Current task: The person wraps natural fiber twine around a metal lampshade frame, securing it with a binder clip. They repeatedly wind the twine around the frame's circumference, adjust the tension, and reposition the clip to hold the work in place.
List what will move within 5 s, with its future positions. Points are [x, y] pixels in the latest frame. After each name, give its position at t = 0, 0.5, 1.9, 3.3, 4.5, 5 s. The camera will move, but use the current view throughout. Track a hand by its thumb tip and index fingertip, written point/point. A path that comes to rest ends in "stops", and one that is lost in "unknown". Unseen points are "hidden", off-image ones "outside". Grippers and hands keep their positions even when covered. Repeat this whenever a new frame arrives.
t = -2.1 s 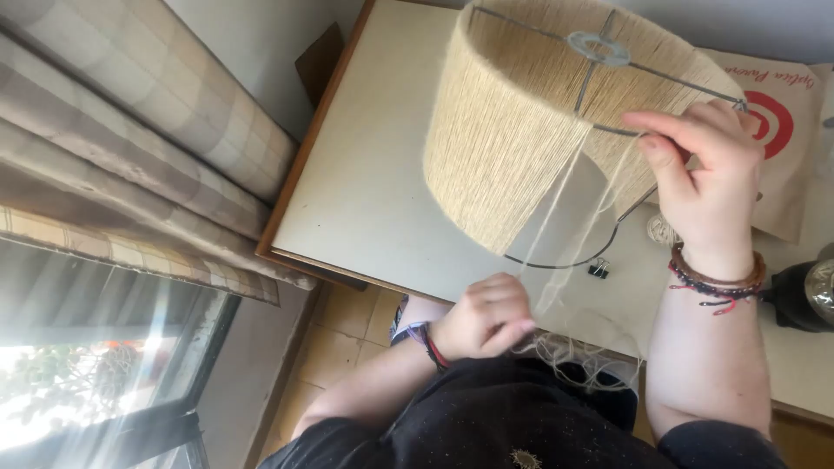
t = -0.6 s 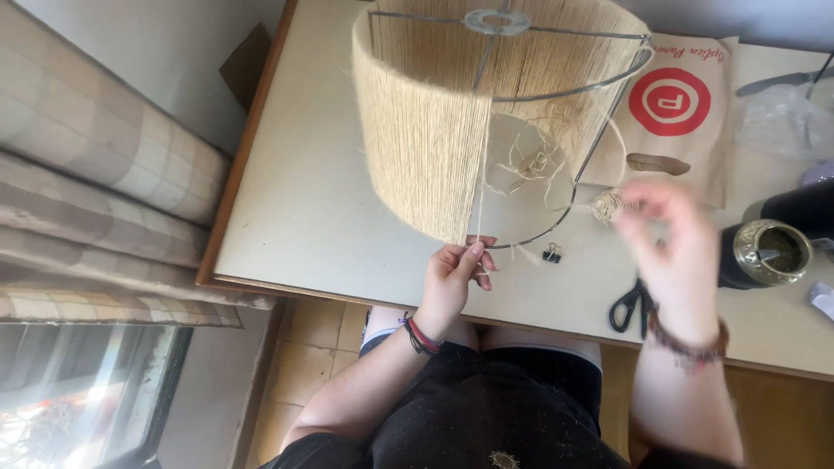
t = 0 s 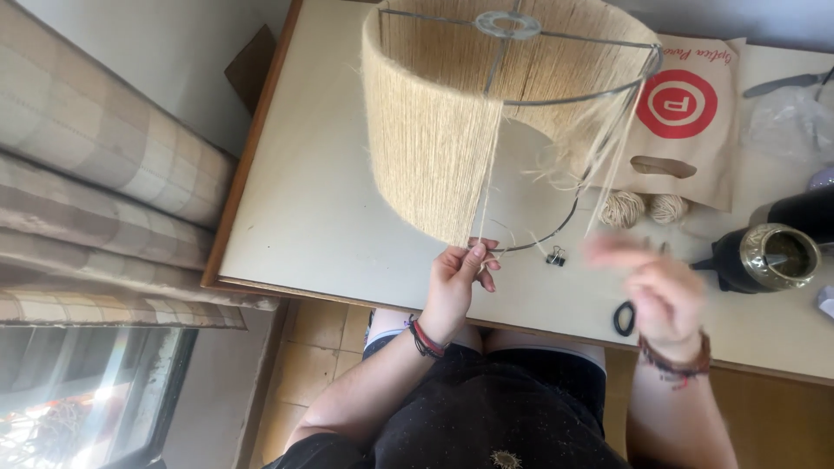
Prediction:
twine-wrapped metal lampshade: [502, 120] [491, 119] [480, 114] [495, 117] [515, 121] [513, 117]
loose twine strand: [593, 169] [622, 121] [624, 137] [612, 145] [631, 151] [611, 165]
left hand: [481, 247]/[490, 258] [483, 247]/[494, 262] [468, 240]/[477, 248] [489, 240]/[502, 241] [489, 243]/[482, 237] [515, 158]/[507, 119]
right hand: [644, 274]/[634, 300] [623, 210]/[641, 195] [629, 218]/[634, 200] [499, 212]/[496, 210] [495, 242]/[511, 253] [501, 247]/[512, 250]

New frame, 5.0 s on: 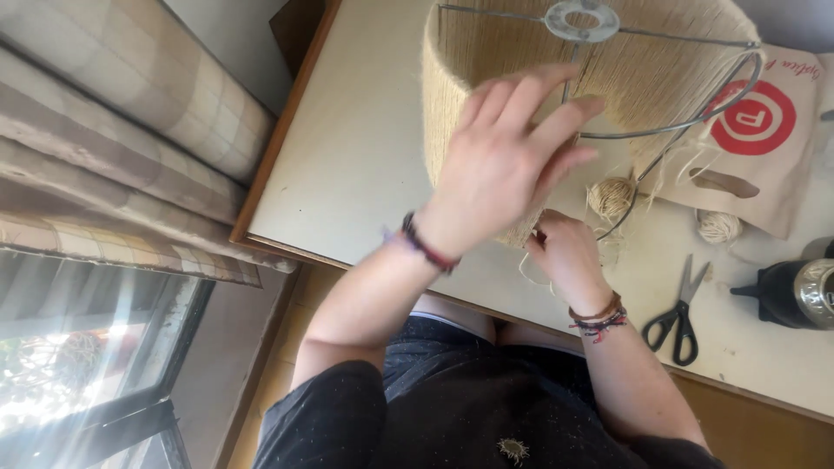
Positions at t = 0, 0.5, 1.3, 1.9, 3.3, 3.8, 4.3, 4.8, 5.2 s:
twine-wrapped metal lampshade: [573, 104] [575, 114] [584, 113] [587, 105] [575, 73] [569, 90] [563, 85] [570, 75] [576, 84]
loose twine strand: [671, 169] [628, 132] [615, 113] [550, 236] [683, 144] [679, 152] [667, 162] [704, 101] [687, 117]
left hand: [597, 148]/[594, 104] [587, 135]/[594, 130] [610, 142]/[599, 155] [499, 250]/[512, 257] [520, 210]/[536, 219] [526, 229]/[544, 235] stops
right hand: [535, 239]/[547, 244] [665, 81]/[640, 116] [621, 170]/[653, 122] [658, 116]/[650, 113] [590, 309]/[576, 319] [752, 61]/[718, 86] [646, 258]/[624, 284] [628, 258]/[651, 252] [720, 105]/[759, 99]

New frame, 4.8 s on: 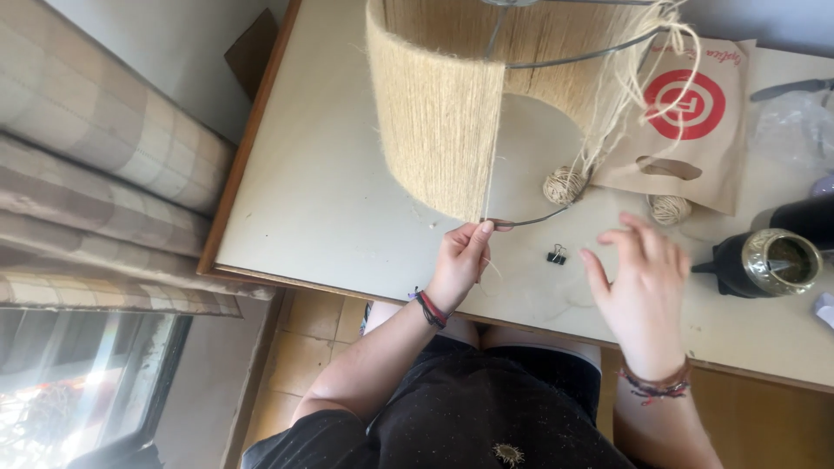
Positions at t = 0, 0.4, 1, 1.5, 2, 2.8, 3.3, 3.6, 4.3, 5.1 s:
twine-wrapped metal lampshade: [508, 85] [516, 93] [508, 96] [513, 100] [521, 106] [522, 105] [522, 111] [515, 121] [524, 123] [523, 116]
loose twine strand: [632, 98] [619, 114] [611, 154] [603, 164] [606, 165] [611, 167] [609, 163] [583, 104] [580, 171] [546, 195]
left hand: [488, 223]/[509, 228] [488, 229]/[509, 234] [487, 228]/[507, 233] [495, 227]/[497, 258] [488, 228]/[488, 247] [471, 252]/[465, 234] [538, 154]/[536, 137] [530, 165]/[530, 137] [546, 167]/[540, 182] [507, 225]/[514, 233]
right hand: [584, 252]/[604, 244] [639, 101]/[672, 92] [608, 257]/[591, 245] [514, 202]/[504, 195] [500, 210]/[511, 232] [490, 227]/[497, 230] [506, 209]/[510, 215] [583, 103]/[562, 121] [581, 218]/[581, 215] [555, 183]/[567, 159]

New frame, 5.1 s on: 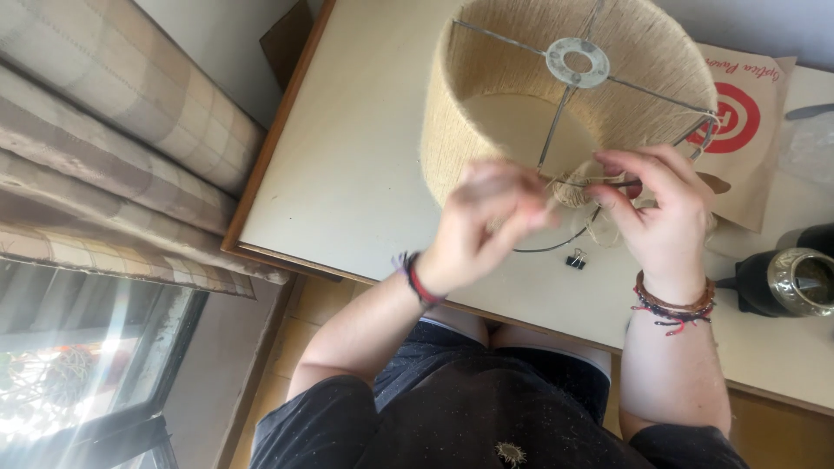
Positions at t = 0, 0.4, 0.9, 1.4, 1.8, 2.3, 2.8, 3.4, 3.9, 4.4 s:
twine-wrapped metal lampshade: [560, 111] [575, 111] [575, 114] [549, 117] [569, 117] [584, 123] [584, 126] [572, 128] [593, 135] [585, 128]
loose twine strand: [580, 189] [538, 208] [550, 220] [551, 261] [590, 197] [659, 189] [663, 186] [674, 174] [651, 229] [670, 174]
left hand: [544, 213]/[547, 223] [481, 243]/[498, 255] [521, 266]/[531, 262] [502, 252]/[504, 241] [528, 254]/[529, 252] [541, 253]/[539, 256] [542, 260]/[540, 258] [531, 256]/[520, 257] [547, 255]/[535, 257] [545, 253]/[539, 256]
right hand: [587, 179]/[602, 156] [580, 153]/[591, 138] [589, 172]/[590, 168] [615, 236]/[611, 247] [534, 240]/[532, 241] [543, 288]/[542, 282] [643, 260]/[656, 257] [735, 301]/[713, 284] [583, 269]/[575, 290] [595, 271]/[618, 260]

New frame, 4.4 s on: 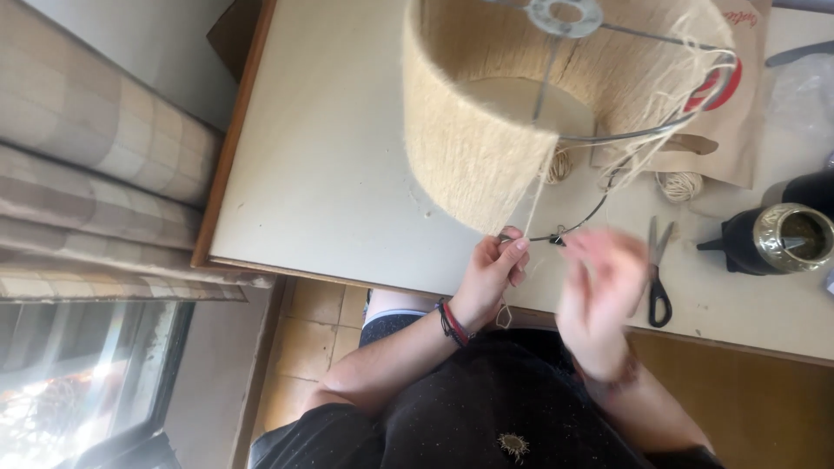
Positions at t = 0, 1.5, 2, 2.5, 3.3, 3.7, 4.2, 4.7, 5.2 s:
twine-wrapped metal lampshade: [554, 102] [561, 92] [561, 90] [539, 90] [536, 106] [541, 109] [528, 121] stops
black binder clip: [556, 237] [556, 237] [556, 237] [556, 237] [556, 237] [566, 237] [578, 246] [535, 225] [484, 213]
loose twine strand: [645, 143] [664, 133] [656, 140] [581, 112] [611, 163] [618, 169] [595, 197] [611, 180] [625, 171]
left hand: [524, 238]/[519, 240] [498, 210]/[500, 205] [568, 150]/[564, 90] [541, 185]/[541, 137] [533, 181]/[529, 198] [534, 184]/[528, 197] [493, 267]/[496, 255] [492, 260]/[495, 252] [474, 283]/[473, 270]
right hand: [571, 257]/[594, 244] [514, 223]/[524, 235] [518, 227]/[526, 234] [621, 84]/[598, 95] [574, 239]/[576, 229] [558, 236]/[561, 228] [585, 248]/[585, 242] [536, 234]/[542, 235] [630, 226]/[643, 200]

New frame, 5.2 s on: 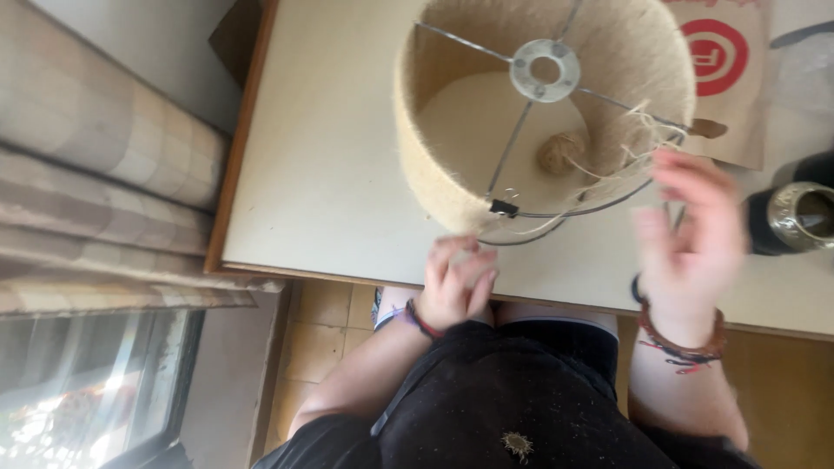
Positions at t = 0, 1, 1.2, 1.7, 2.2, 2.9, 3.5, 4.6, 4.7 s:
twine-wrapped metal lampshade: [537, 104] [514, 92] [519, 102] [528, 106] [528, 106] [528, 106] [529, 111] [538, 110] [539, 110]
ball of twine: [562, 154] [562, 154] [562, 154] [549, 141] [609, 145] [556, 260] [661, 250] [516, 169] [516, 169]
loose twine strand: [625, 159] [625, 159] [625, 159] [625, 159] [625, 159] [633, 183] [655, 162] stops
left hand: [490, 269]/[490, 255] [552, 216]/[547, 221] [546, 228]/[541, 233] [537, 271]/[536, 280] [607, 162]/[636, 137] [569, 265]/[564, 243] [533, 236]/[542, 230] [525, 243]/[528, 244] [536, 268]/[541, 273]
right hand: [649, 201]/[661, 173] [599, 232]/[590, 226] [618, 220]/[602, 197] [541, 151]/[537, 142] [596, 189]/[593, 157] [684, 255]/[679, 274] [634, 262]/[657, 278] [580, 186]/[557, 168] [531, 172]/[530, 136]

